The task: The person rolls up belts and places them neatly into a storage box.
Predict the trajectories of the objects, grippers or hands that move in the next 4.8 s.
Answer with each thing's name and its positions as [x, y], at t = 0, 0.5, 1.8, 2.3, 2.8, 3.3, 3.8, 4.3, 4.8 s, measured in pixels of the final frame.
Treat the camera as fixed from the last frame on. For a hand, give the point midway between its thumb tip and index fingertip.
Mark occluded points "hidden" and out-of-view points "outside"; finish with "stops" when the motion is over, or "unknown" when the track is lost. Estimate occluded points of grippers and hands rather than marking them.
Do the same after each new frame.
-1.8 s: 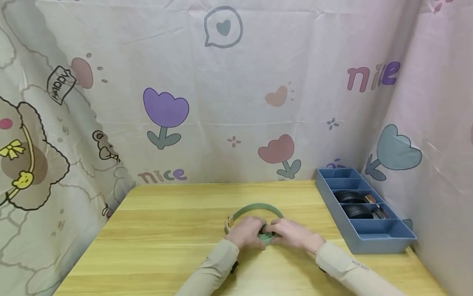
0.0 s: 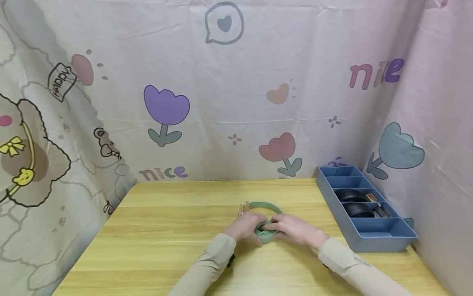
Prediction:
left hand: [260, 240] [260, 241] [259, 241] [263, 240] [262, 239] [263, 238] [258, 232] [264, 234] [264, 227]

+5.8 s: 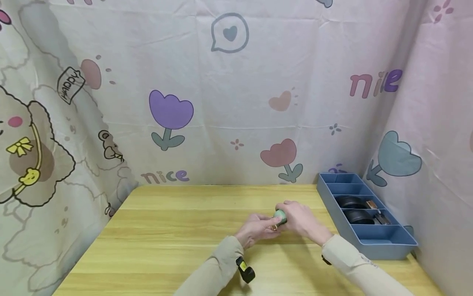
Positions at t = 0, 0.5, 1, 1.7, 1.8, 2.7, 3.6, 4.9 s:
light green belt: [279, 219] [291, 217] [294, 215] [284, 212] [282, 213] [269, 224] [287, 225] [374, 221]
left hand: [276, 222] [285, 216] [283, 213] [276, 205] [277, 206] [265, 216] [285, 225] [338, 242]
right hand: [273, 225] [279, 220] [280, 207] [277, 200] [276, 202] [270, 213] [278, 229] [373, 217]

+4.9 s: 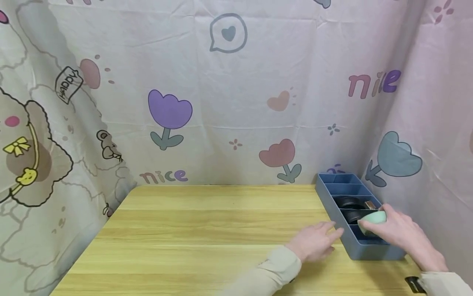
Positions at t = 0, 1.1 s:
light green belt: [372, 221] [366, 230]
left hand: [337, 243] [350, 259]
right hand: [371, 217] [365, 225]

